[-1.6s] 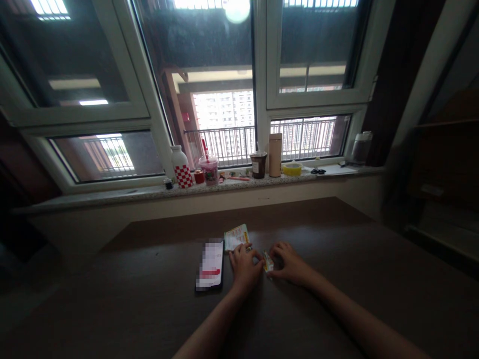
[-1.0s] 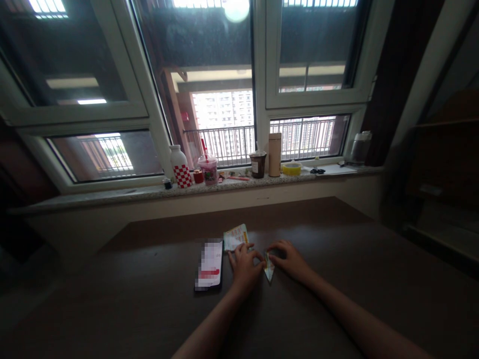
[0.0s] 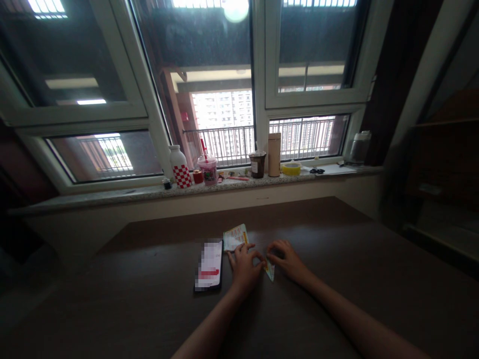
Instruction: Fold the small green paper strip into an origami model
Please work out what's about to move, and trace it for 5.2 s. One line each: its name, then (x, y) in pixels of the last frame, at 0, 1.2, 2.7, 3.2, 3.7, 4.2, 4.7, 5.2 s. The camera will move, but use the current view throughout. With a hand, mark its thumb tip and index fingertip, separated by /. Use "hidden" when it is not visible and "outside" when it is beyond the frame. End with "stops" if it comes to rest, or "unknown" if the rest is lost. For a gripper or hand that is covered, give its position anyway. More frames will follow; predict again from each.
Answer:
right hand: (268, 254)/(268, 254) (267, 261)/(268, 263) (266, 263)/(268, 264) (268, 260)/(269, 263) (268, 257)/(269, 260) (272, 256)/(272, 259) (273, 263)/(272, 263) (270, 260)/(269, 259)

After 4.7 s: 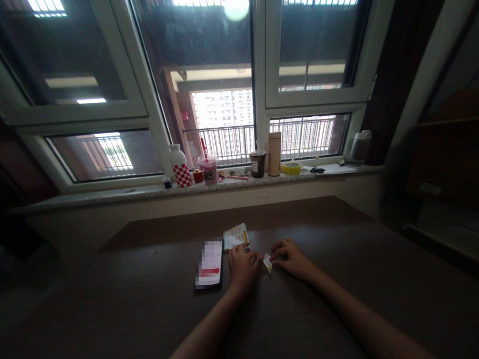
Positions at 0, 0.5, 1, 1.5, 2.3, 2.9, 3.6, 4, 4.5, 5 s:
left hand: (261, 258)/(261, 259) (263, 260)/(264, 257) (265, 259)/(264, 257) (263, 259)/(265, 256) (265, 265)/(264, 258) (270, 273)/(266, 258) (264, 266)/(266, 258) (265, 259)/(264, 258) stops
right hand: (273, 262)/(271, 262) (270, 259)/(269, 258) (268, 257)/(269, 256) (272, 258)/(269, 256) (271, 261)/(269, 257) (271, 263)/(270, 257) (272, 278)/(269, 259) (272, 256)/(272, 259) stops

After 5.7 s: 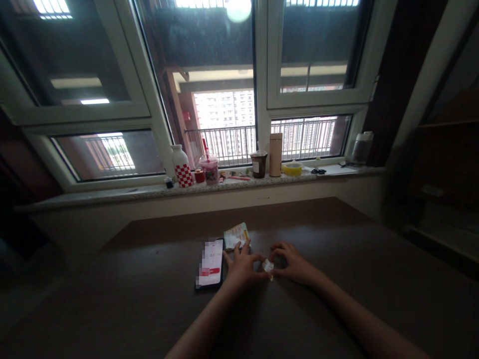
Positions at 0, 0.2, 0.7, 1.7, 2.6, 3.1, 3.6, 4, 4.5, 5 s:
left hand: (270, 273)/(264, 260) (269, 270)/(264, 257) (268, 271)/(264, 260) (263, 268)/(265, 260) (261, 258)/(261, 260) (262, 261)/(261, 259) (265, 265)/(265, 263) stops
right hand: (272, 274)/(271, 262) (270, 269)/(270, 260) (270, 264)/(268, 256) (273, 263)/(270, 261) (270, 263)/(271, 263) (271, 259)/(273, 261) stops

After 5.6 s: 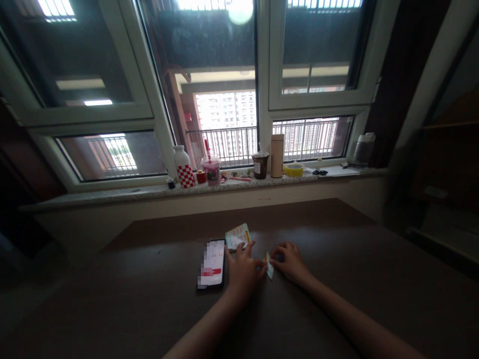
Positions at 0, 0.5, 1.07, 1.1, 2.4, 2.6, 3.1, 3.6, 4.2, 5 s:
left hand: (268, 267)/(267, 265) (266, 267)/(265, 265) (263, 265)/(263, 264) (263, 264)/(263, 263) (268, 264)/(263, 252) (268, 266)/(263, 252) (268, 267)/(264, 250) (269, 272)/(269, 258) unknown

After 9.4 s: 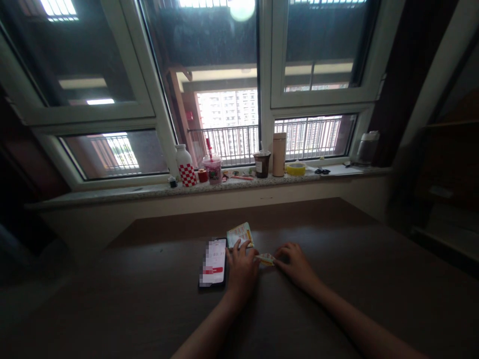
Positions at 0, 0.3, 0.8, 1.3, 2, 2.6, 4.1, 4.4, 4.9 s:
left hand: (256, 259)/(258, 254) (259, 260)/(260, 248) (267, 266)/(269, 258) (270, 268)/(271, 257) (265, 261)/(267, 253) (264, 257)/(265, 248) (264, 263)/(264, 263) (264, 266)/(264, 260) (263, 262)/(264, 259)

